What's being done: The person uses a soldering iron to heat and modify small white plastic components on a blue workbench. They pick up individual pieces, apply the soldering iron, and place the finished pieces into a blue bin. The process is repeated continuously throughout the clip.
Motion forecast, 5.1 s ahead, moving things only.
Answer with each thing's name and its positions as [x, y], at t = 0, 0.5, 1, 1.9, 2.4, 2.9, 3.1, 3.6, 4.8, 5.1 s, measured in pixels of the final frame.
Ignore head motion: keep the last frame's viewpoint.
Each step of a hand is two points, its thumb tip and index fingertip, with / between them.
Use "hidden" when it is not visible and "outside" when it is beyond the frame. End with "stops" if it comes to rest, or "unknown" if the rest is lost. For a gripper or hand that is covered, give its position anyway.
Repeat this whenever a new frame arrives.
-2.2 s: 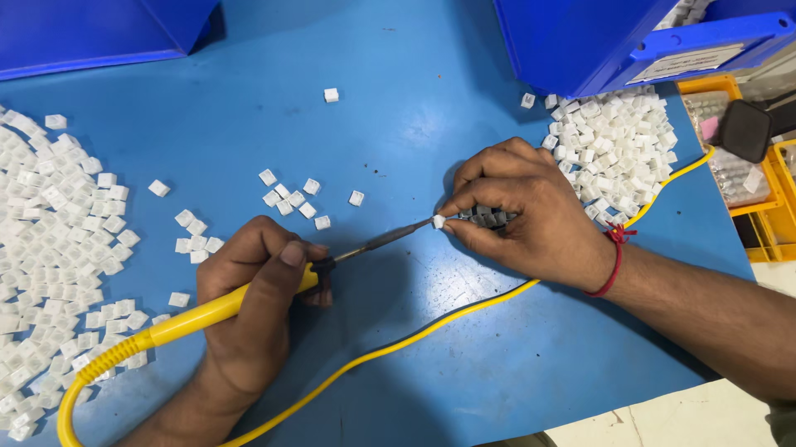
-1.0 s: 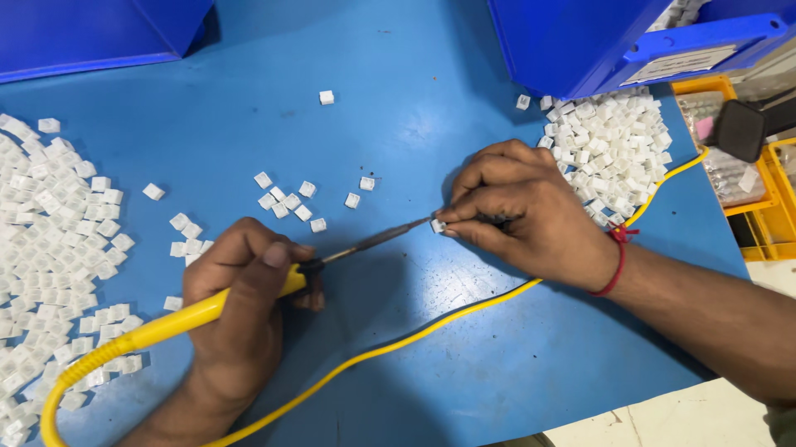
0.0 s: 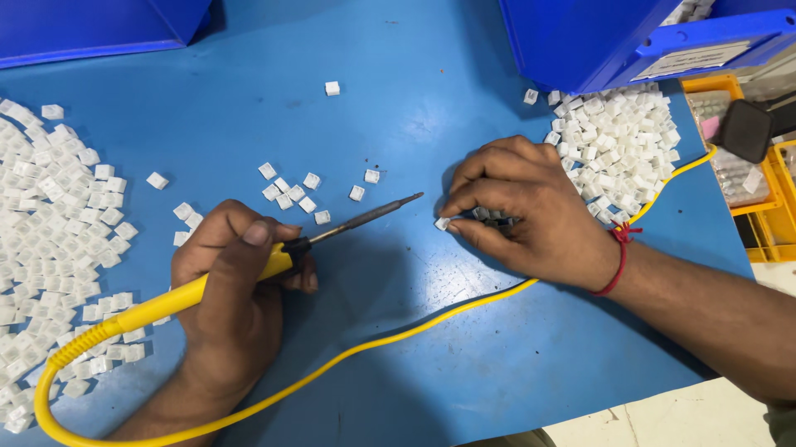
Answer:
yellow soldering iron: [272, 261] [289, 272] [306, 278] [274, 262] [309, 274] [279, 262] [275, 260] [305, 275] [256, 257] [253, 256]
small white plastic piece: [442, 223] [441, 222] [442, 220] [404, 206] stops
small white plastic piece: hidden hidden hidden [445, 218] [447, 219] [442, 222] [444, 225] [448, 222] [444, 224] [361, 85]
left hand: [254, 230]/[282, 244] [274, 243]/[293, 261] [297, 249]/[309, 269] [254, 232]/[272, 247] [300, 247]/[312, 267] [262, 231]/[286, 246] [257, 229]/[285, 243] [292, 245]/[309, 267] [232, 231]/[257, 241] [228, 228]/[250, 240]
right hand: [452, 234]/[452, 221] [455, 235]/[451, 220] [455, 233]/[452, 222] [456, 233]/[454, 220] [457, 229]/[457, 216] [453, 242]/[464, 214] [454, 240]/[460, 224] [458, 232]/[460, 218] [460, 255]/[472, 237] [468, 234]/[458, 188]

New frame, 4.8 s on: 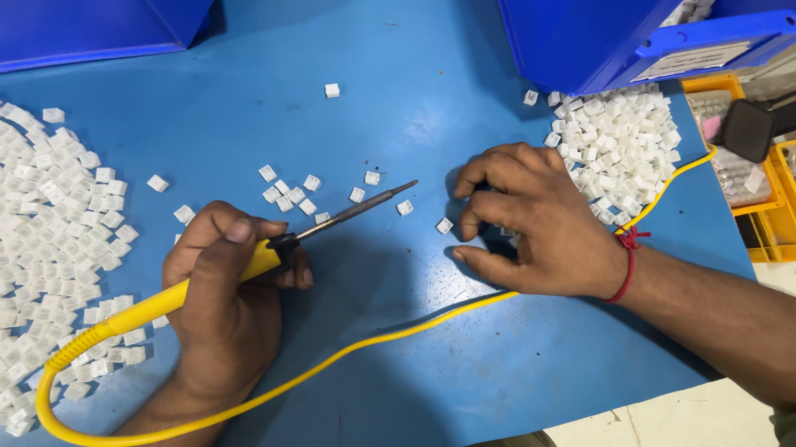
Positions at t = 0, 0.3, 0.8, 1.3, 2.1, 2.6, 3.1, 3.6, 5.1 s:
yellow soldering iron: [257, 260] [254, 258] [257, 258] [308, 276] [310, 272] [288, 260] [315, 274] [323, 278] [271, 253]
small white plastic piece: [444, 226] [360, 89] [357, 67] stops
left hand: [233, 234]/[258, 244] [229, 231]/[251, 242] [233, 230]/[259, 243] [297, 249]/[309, 269] [302, 247]/[316, 265] [280, 229]/[301, 244] [310, 248]/[321, 267] [320, 253]/[327, 274] [256, 228]/[284, 234]
right hand: [460, 257]/[471, 239] [467, 235]/[457, 190] [467, 226]/[457, 206] [466, 227]/[467, 210] [461, 229]/[472, 214] [459, 239]/[467, 222] [468, 229]/[465, 217] [467, 229]/[466, 217] [463, 223]/[455, 213]

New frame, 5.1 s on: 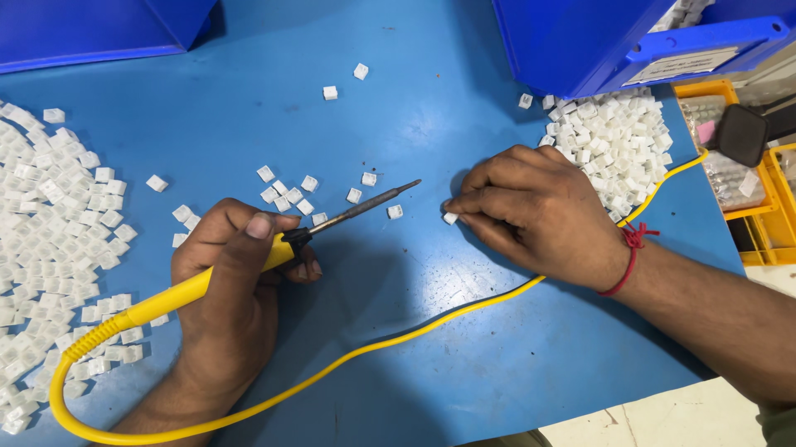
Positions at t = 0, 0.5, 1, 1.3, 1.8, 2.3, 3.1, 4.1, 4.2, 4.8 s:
yellow soldering iron: [274, 252] [272, 252] [234, 247] [100, 239] [71, 213] outside [207, 235] [236, 233] [231, 232] [239, 227]
small white plastic piece: [450, 217] [446, 223] [389, 208] [389, 208] hidden hidden hidden hidden hidden hidden
small white plastic piece: [330, 93] [330, 93] [330, 93] [330, 93] [308, 130] hidden hidden hidden hidden hidden
small white plastic piece: hidden hidden hidden hidden hidden hidden [430, 235] [430, 235] [430, 235] [436, 219]
left hand: [258, 227]/[286, 234] [255, 225]/[283, 232] [201, 223]/[236, 225] [37, 221]/[100, 220] outside/[76, 197] outside [159, 212]/[215, 212] [194, 206]/[249, 209] [182, 208]/[240, 211] [197, 200]/[248, 202]
right hand: [463, 223]/[454, 214] [454, 241]/[466, 220] [436, 245]/[430, 182] [367, 229]/[354, 102] [285, 259]/[271, 120] [66, 286]/[6, 196] [460, 253]/[446, 149] [439, 247]/[395, 162] [424, 240]/[381, 146] [429, 237]/[426, 199]

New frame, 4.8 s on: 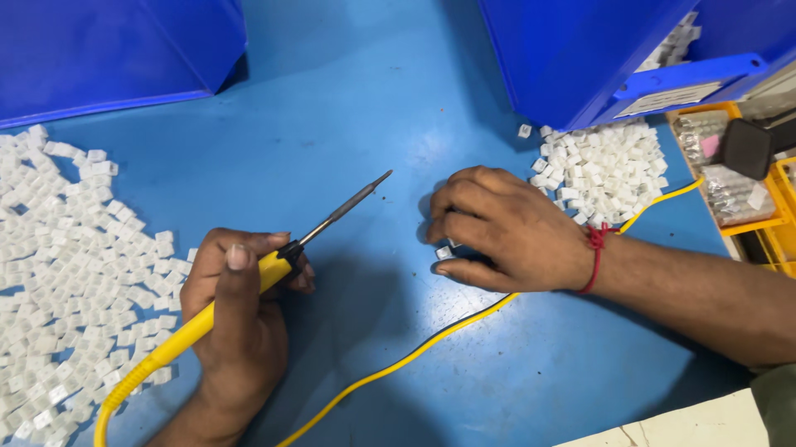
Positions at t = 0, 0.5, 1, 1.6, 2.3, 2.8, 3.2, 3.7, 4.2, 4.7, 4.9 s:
yellow soldering iron: [270, 269] [237, 283] [255, 298] [296, 238] [287, 264] [304, 298] [314, 285] [324, 285] [301, 273] [306, 276] [321, 283]
small white plastic piece: [444, 252] hidden hidden hidden [458, 220] [453, 227] [453, 229] [451, 227] [451, 225] stops
left hand: [236, 249]/[277, 247] [191, 264]/[238, 261] [213, 286]/[252, 275] [265, 217]/[306, 219] [271, 239]/[301, 242] [286, 266]/[302, 280] [299, 255]/[317, 270] [309, 257]/[332, 275] [278, 249]/[299, 263] [287, 250]/[310, 265] [304, 255]/[328, 273]
right hand: [437, 273]/[433, 239] [460, 244]/[449, 230] [473, 255]/[467, 238] [505, 237]/[479, 217] [476, 229]/[469, 219] [469, 236]/[467, 226] stops

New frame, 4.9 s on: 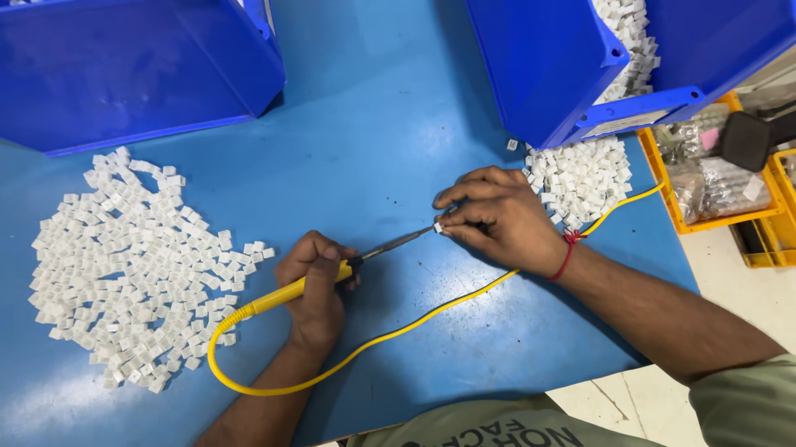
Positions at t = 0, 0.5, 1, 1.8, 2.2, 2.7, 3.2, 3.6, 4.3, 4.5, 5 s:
yellow soldering iron: [340, 271] [342, 271] [311, 261] [323, 263] [339, 270] [339, 272] [318, 266] [321, 266] [341, 271] [342, 272] [313, 263]
small white plastic piece: [439, 227] [438, 231] [384, 150] stops
small white plastic piece: hidden hidden hidden [433, 233] [436, 232] [433, 232] [433, 235] [433, 235] [435, 234] [435, 234] [393, 176]
left hand: [328, 251]/[345, 264] [331, 250]/[348, 264] [294, 244]/[306, 249] [308, 244]/[317, 252] [328, 252]/[344, 263] [328, 250]/[343, 264] [302, 249]/[313, 254] [306, 248]/[318, 251] [331, 250]/[345, 264] [331, 251]/[345, 265] [297, 246]/[307, 250]
right hand: [447, 236]/[444, 228] [445, 239]/[444, 230] [443, 249]/[452, 225] [438, 245]/[439, 222] [443, 241]/[443, 234] [441, 240]/[441, 235] [441, 242]/[440, 227] [441, 245]/[437, 234] [441, 242]/[444, 237] [440, 243]/[443, 237] [444, 258]/[439, 214]

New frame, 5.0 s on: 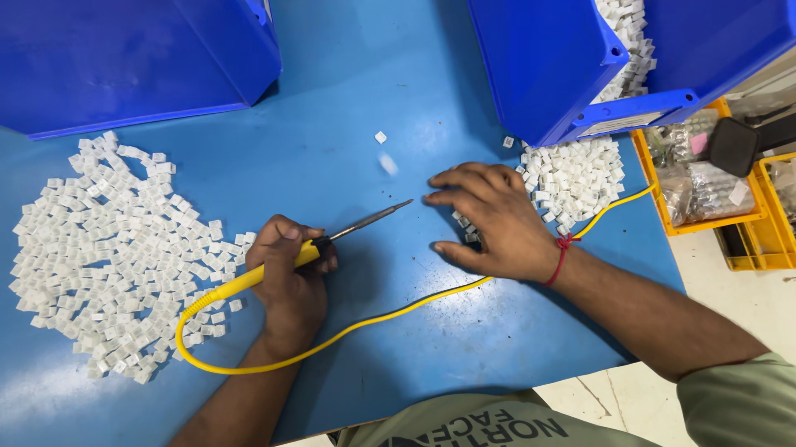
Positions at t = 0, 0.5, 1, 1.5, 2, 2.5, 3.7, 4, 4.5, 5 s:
yellow soldering iron: [306, 252] [312, 255] [335, 260] [338, 263] [320, 257] [318, 257] [331, 263] [308, 259] [314, 261] [328, 267]
small white plastic piece: [388, 164] [307, 62] stops
small white plastic piece: hidden [436, 223] [433, 226] [434, 226] [432, 226] [430, 231] [433, 231] [419, 225] [409, 213] [409, 213]
small white plastic piece: hidden hidden hidden hidden hidden hidden hidden hidden [453, 217] [432, 235]
left hand: [289, 234]/[300, 239] [297, 235]/[308, 240] [325, 240]/[339, 254] [328, 242]/[343, 256] [306, 235]/[321, 244] [306, 235]/[322, 246] [320, 243]/[331, 254] [290, 238]/[303, 246] [301, 239]/[314, 249] [318, 248]/[332, 259]
right hand: [439, 249]/[434, 204] [442, 233]/[437, 223] [439, 235]/[437, 229] [439, 234]/[439, 230] [436, 235]/[441, 228] [436, 243]/[442, 228] [438, 239]/[443, 232] [434, 256]/[431, 234] [456, 228]/[455, 216] [438, 245]/[442, 236]

